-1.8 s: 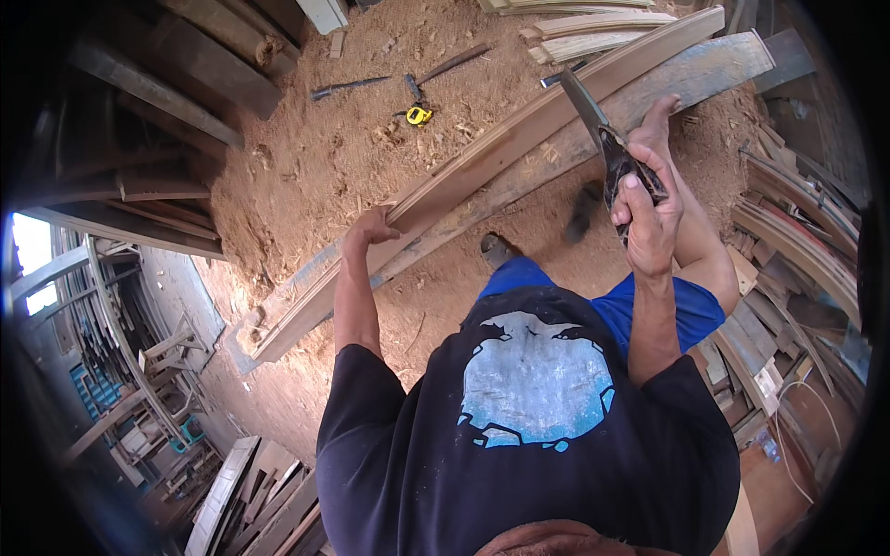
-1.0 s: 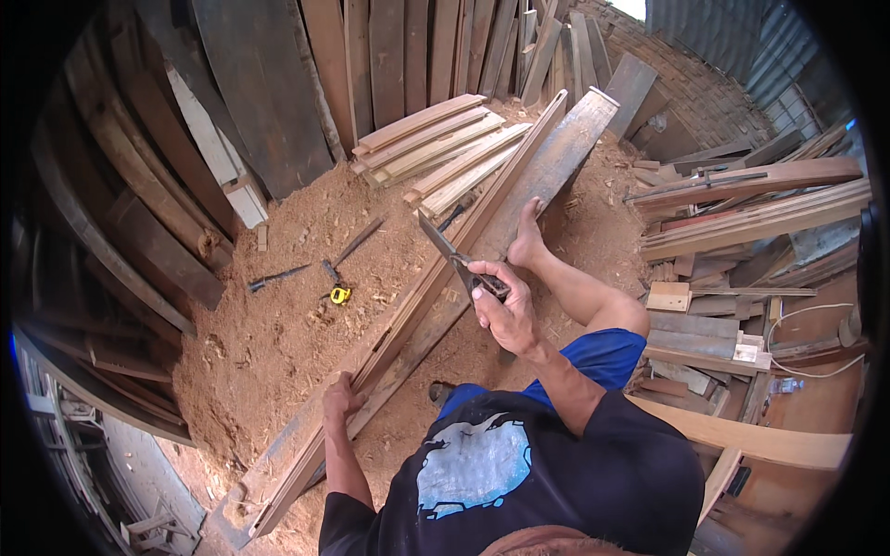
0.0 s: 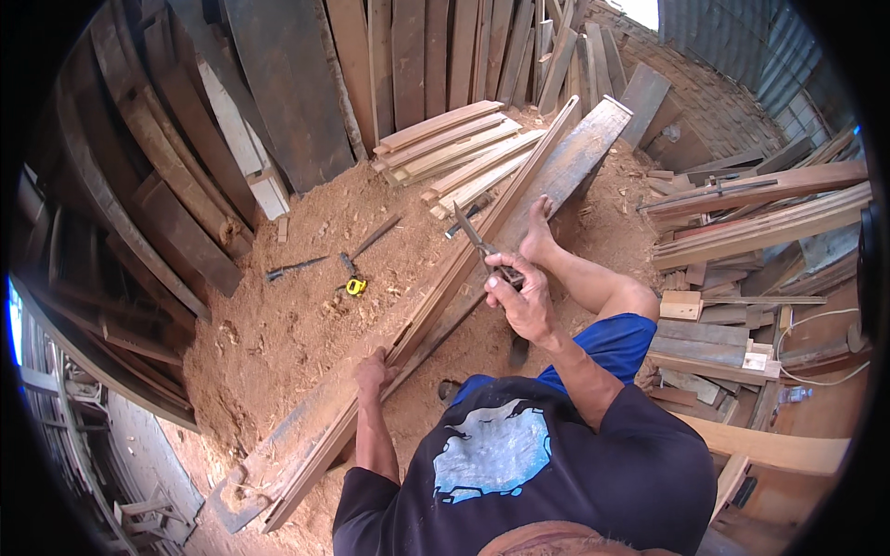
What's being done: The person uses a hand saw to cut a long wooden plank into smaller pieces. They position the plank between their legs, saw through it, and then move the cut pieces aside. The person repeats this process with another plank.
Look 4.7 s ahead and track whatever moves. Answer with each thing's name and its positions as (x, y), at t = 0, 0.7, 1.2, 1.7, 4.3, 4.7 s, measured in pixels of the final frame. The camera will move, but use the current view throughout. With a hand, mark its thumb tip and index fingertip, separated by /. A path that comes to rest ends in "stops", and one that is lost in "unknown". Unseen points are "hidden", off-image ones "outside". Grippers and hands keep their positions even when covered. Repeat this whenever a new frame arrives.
hand saw with black handle: (487, 252) (470, 257) (477, 248) (466, 246) hidden outside
long grooved wooden plank: (435, 303) (416, 344) (426, 346) (427, 329) (323, 119) (171, 227)
left hand: (396, 369)/(383, 354) (435, 367)/(435, 368) (390, 379)/(396, 374) (391, 396)/(389, 395) (323, 289)/(285, 247) (233, 362)/(196, 319)
right hand: (492, 280)/(488, 263) (487, 276)/(482, 258) (485, 272)/(482, 254) (471, 277)/(467, 260) unknown

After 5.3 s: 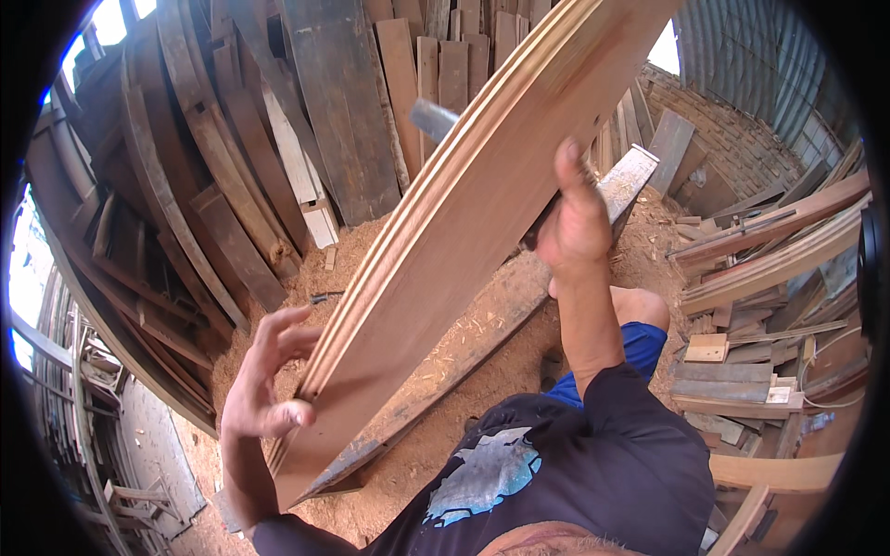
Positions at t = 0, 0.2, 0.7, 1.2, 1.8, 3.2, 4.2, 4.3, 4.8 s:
hand saw with black handle: (535, 227) (533, 235) (530, 274) (571, 255) (549, 253) (488, 277) (432, 318) (433, 332) (468, 346)
long grooved wooden plank: (508, 153) (500, 173) (488, 228) (491, 300) (493, 363) (502, 405) (505, 401) (506, 399) (520, 408)
left hand: (310, 428)/(301, 307) (395, 344)/(389, 280) (477, 356)/(455, 318) (468, 397)/(448, 373) (463, 433)/(451, 420) (467, 477)/(460, 459) (493, 414)/(483, 418) (495, 413)/(487, 420) (509, 423)/(499, 426)
right hand: (576, 142)/(530, 111) (524, 207)/(495, 180) (514, 270)/(513, 265) (568, 247)/(571, 240) (553, 262)/(553, 256) (501, 281)/(499, 274) (453, 311)/(456, 297) (451, 314)/(460, 306) (472, 331)/(481, 328)

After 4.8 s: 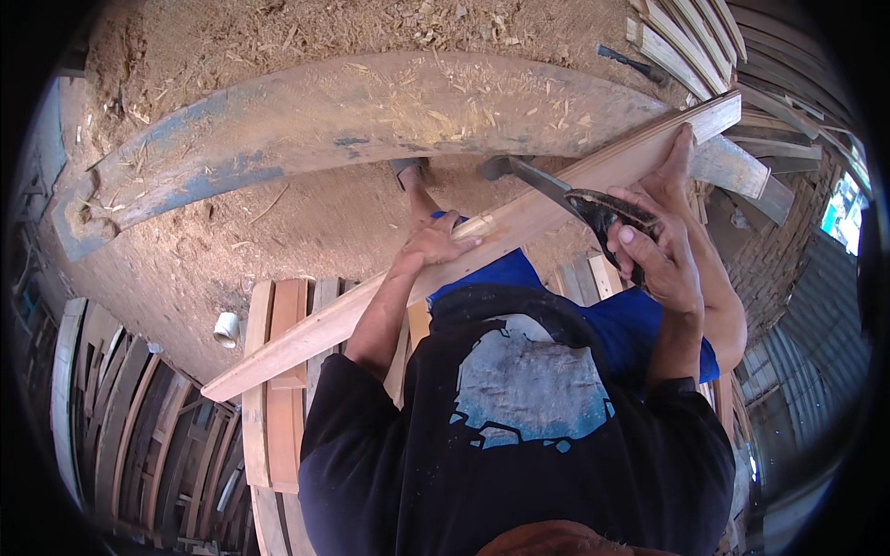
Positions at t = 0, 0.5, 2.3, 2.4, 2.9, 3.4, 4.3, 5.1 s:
hand saw with black handle: (577, 202) (567, 215) (553, 242) (539, 233) (545, 228) (540, 226) (549, 232) (541, 219)
long grooved wooden plank: (498, 231) (506, 237) (506, 257) (505, 257) (504, 250) (503, 249) (506, 245) (511, 242)
left hand: (476, 242)/(455, 218) (504, 238)/(509, 204) (501, 258)/(508, 231) (502, 254)/(508, 227) (503, 247)/(509, 218) (502, 246)/(508, 216) (504, 241)/(512, 212) (508, 241)/(516, 213)
right hand: (620, 226)/(611, 197) (612, 232)/(605, 215) (575, 266)/(571, 244) (564, 250)/(561, 228) (567, 246)/(570, 225) (559, 240)/(561, 221) (569, 249)/(572, 227) (561, 234)/(566, 213)

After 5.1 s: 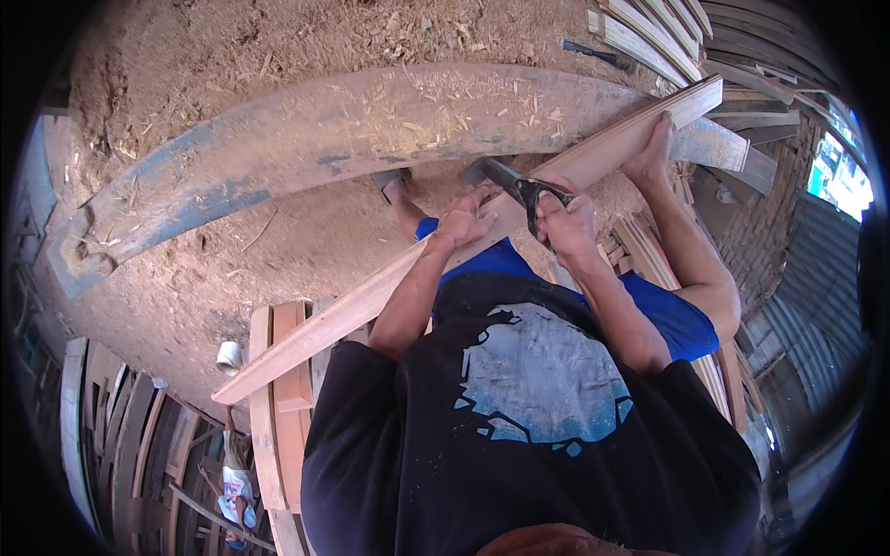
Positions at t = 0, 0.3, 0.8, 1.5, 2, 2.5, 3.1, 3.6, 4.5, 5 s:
hand saw with black handle: (523, 188) (536, 201) (542, 204) (516, 183) (512, 177) (522, 176) (532, 183) (530, 181) (558, 210) (539, 189)
right hand: (543, 198)/(545, 179) (560, 214)/(559, 193) (563, 217)/(564, 197) (529, 187)/(530, 171) (527, 178)/(530, 163) (541, 170)/(541, 159) (550, 187)/(549, 174) (548, 185)/(548, 170) (585, 223)/(582, 205) (561, 200)/(558, 186)

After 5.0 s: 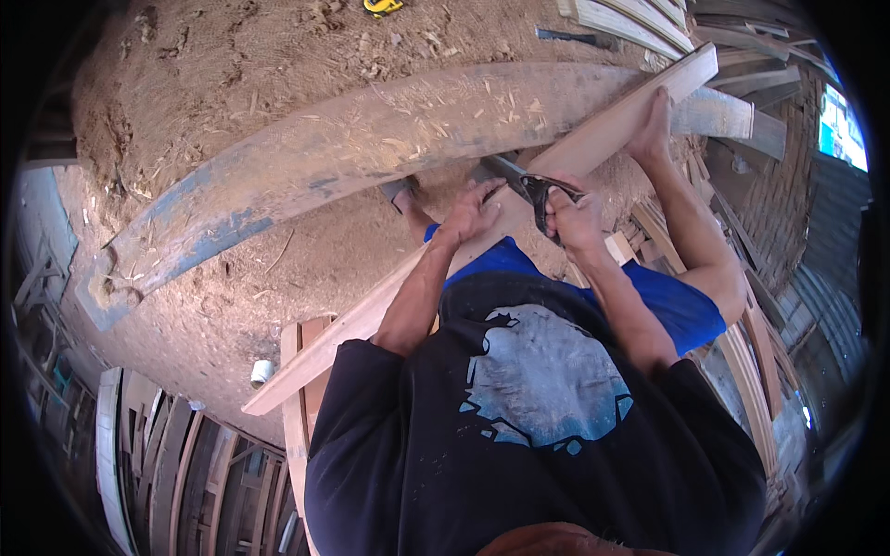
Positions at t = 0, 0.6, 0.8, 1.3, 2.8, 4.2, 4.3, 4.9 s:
hand saw with black handle: (528, 183) (534, 186) (518, 174) (517, 172) (509, 163) (531, 177) (515, 168) (548, 197)
left hand: (497, 209)/(502, 181) (498, 210)/(501, 183) (501, 205)/(505, 178) (497, 209)/(502, 181) (496, 212)/(473, 179) (500, 212)/(465, 193) stops
right hand: (550, 192)/(548, 178) (558, 193)/(559, 178) (538, 174)/(539, 160) (536, 171)/(537, 159) (523, 161)/(522, 150) (548, 186)/(543, 173) (529, 166)/(526, 158) (576, 215)/(571, 196)

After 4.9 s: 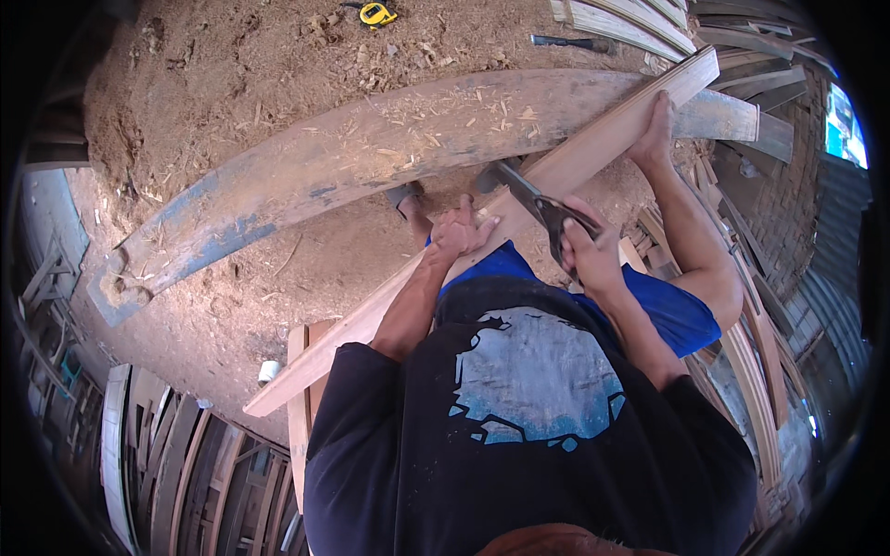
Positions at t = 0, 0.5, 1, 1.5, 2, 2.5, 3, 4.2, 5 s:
hand saw with black handle: (540, 204) (535, 203) (611, 257) (607, 201) (662, 201) (669, 179) (673, 165) (706, 235) (681, 203)
long grooved wooden plank: (499, 220) (500, 222) (500, 219) (472, 216) (462, 145) (436, 150) (427, 150) (534, 104) (425, 144)
left hand: (496, 220)/(465, 200) (502, 229)/(468, 211) (501, 219)/(468, 197) (392, 286)/(385, 263) (319, 217)/(314, 192) (312, 212)/(323, 176) (310, 212)/(317, 177) (435, 152)/(439, 104) (325, 223)/(323, 172)
right hand: (566, 222)/(563, 204) (554, 235)/(555, 215) (661, 297)/(654, 261) (644, 248)/(643, 211) (679, 252)/(688, 216) (679, 220)/(685, 192) (682, 204)/(687, 178) (694, 265)/(703, 242) (678, 243)/(691, 211)

